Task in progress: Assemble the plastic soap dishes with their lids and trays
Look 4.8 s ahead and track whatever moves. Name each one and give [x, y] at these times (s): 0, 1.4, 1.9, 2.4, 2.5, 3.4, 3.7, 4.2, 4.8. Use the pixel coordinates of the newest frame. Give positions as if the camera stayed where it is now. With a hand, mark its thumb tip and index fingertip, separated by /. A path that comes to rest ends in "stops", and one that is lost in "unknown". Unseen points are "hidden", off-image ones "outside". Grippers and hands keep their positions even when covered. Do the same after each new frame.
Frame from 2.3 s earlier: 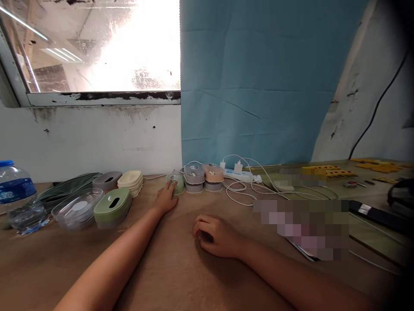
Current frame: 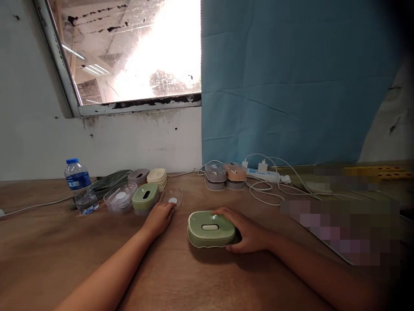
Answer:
green slotted soap dish shell: [211, 230] [196, 197] [147, 186] [146, 187] [146, 187] [144, 190] stops
cream soap dish tray: [210, 227] [217, 227] [214, 221] [213, 217] [213, 216] [202, 201] [187, 184] [189, 184] [191, 184]
left hand: [175, 209]/[178, 207] [183, 212]/[185, 203] [148, 196]/[151, 189] [147, 197]/[150, 190] [148, 197]/[150, 190] [171, 213]/[180, 210] stops
right hand: [230, 249]/[213, 215] [238, 230]/[226, 197] [230, 232]/[224, 204] [223, 231]/[223, 218] [223, 232]/[223, 219] [209, 212]/[206, 210] [188, 192]/[189, 188] [190, 191]/[192, 186] [214, 182]/[211, 170]

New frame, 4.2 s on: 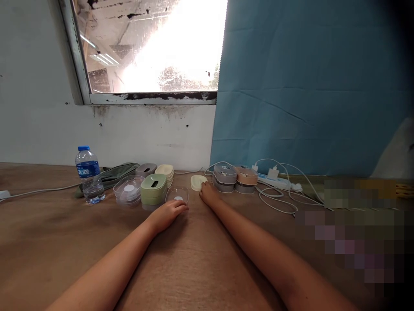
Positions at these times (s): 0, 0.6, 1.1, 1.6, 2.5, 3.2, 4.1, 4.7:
grey slotted soap dish shell: [224, 176] [222, 175] [219, 225] [220, 239] [229, 251] [229, 251] [230, 244] [240, 228]
clear plastic lid: [224, 169] [223, 169] [217, 213] [218, 226] [234, 215] [181, 189] [179, 198] [179, 198]
cream soap dish tray: hidden hidden hidden [218, 235] [227, 246] [227, 246] [227, 239] [233, 225]
left hand: [182, 211]/[190, 211] [180, 212]/[189, 211] [194, 228]/[200, 206] [213, 258]/[217, 224] [217, 236]/[227, 219] [185, 202]/[187, 202] [181, 213]/[184, 207] [223, 257]/[232, 236]
right hand: [198, 190]/[200, 185] [224, 183]/[222, 170] [239, 240]/[228, 218] [243, 258]/[231, 227] [248, 204]/[246, 201] [244, 210]/[244, 208] [256, 268]/[231, 214] [257, 228]/[239, 204]

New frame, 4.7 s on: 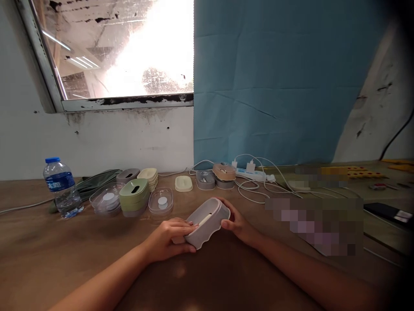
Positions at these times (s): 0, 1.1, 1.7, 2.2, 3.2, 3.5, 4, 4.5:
grey slotted soap dish shell: [207, 223] [172, 178] [168, 179] stops
cream soap dish tray: [204, 221] [212, 225] [211, 223] [211, 222] [218, 215] [208, 189] [181, 177] hidden
left hand: [194, 253]/[203, 232] [174, 184]/[172, 181] [177, 183]/[178, 180] [189, 188]/[187, 183] [206, 243]/[214, 231] [202, 201]/[205, 201] [190, 183]/[189, 180] unknown
right hand: [223, 222]/[212, 200] [226, 215]/[219, 200] [225, 212]/[219, 198] [226, 212]/[219, 198] [234, 206]/[222, 193] [231, 196]/[223, 192] [220, 205]/[219, 205] [220, 206]/[219, 206]

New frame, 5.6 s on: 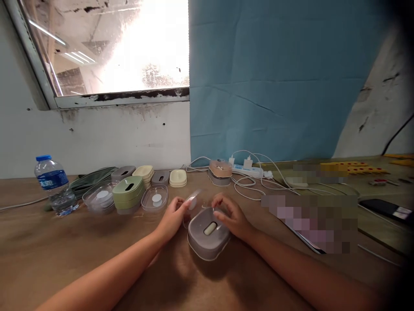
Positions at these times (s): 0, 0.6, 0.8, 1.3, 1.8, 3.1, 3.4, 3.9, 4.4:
grey slotted soap dish shell: [209, 234] [207, 237] [207, 237] [207, 237] [207, 228] [191, 208] [190, 208] [168, 162] [164, 171]
clear plastic lid: [191, 204] [191, 204] [190, 202] [155, 195] stops
cream soap dish tray: [210, 228] [208, 233] [208, 232] [208, 232] [207, 224] [200, 232] [205, 238] [201, 234] [201, 234]
left hand: [190, 200]/[188, 205] [188, 221]/[192, 222] [187, 215]/[190, 217] [158, 204]/[161, 205] [156, 208]/[159, 199] [182, 213]/[185, 212] [181, 211]/[184, 210] [171, 170]/[170, 166] [163, 179]/[165, 176]
right hand: [215, 213]/[215, 210] [209, 224]/[209, 226] [209, 224]/[209, 227] [209, 222]/[210, 227] [211, 209]/[209, 205] [215, 241]/[206, 240] [218, 253]/[211, 244] [207, 263]/[205, 245] [208, 263]/[204, 245]

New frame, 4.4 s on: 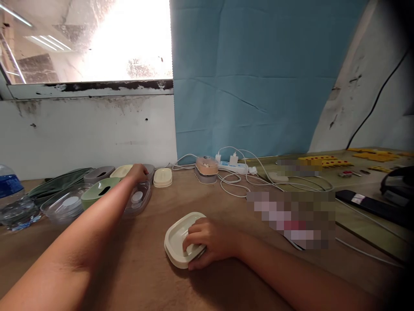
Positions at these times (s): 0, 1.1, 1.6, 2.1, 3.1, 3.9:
cream soap dish tray: [184, 239] [185, 240] [184, 216] [173, 175] [160, 174] [160, 174]
left hand: [146, 180]/[149, 176] [147, 180]/[148, 177] [177, 235]/[191, 224] [172, 188]/[176, 187] [149, 194]/[155, 185] [127, 213]/[141, 202]
right hand: [190, 273]/[187, 252] [190, 273]/[188, 253] [196, 231]/[188, 228] [200, 216]/[191, 210] [199, 222]/[191, 219] [195, 223]/[186, 222]

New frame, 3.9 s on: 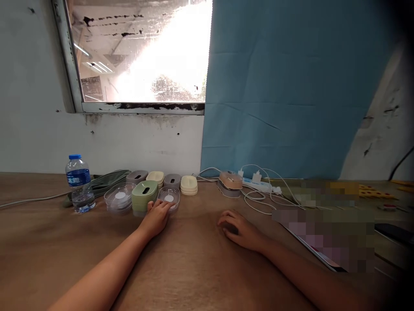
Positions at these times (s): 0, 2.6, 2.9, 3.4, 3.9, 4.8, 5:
pink slotted soap dish shell: [231, 181] [205, 230] [208, 229] stops
clear plastic lid: [231, 175] [203, 219] [204, 217] [217, 210] [201, 200] [170, 197] [170, 197]
left hand: [167, 211]/[177, 204] outside [197, 225]/[195, 209] [193, 229]/[207, 226] [185, 219]/[197, 216] [184, 223]/[191, 212] [194, 244]/[204, 230]
right hand: [227, 230]/[218, 227] [217, 243]/[216, 226] [220, 238]/[218, 224] [231, 205]/[225, 206] [235, 203]/[227, 207] [217, 244]/[212, 224] [217, 253]/[209, 228]

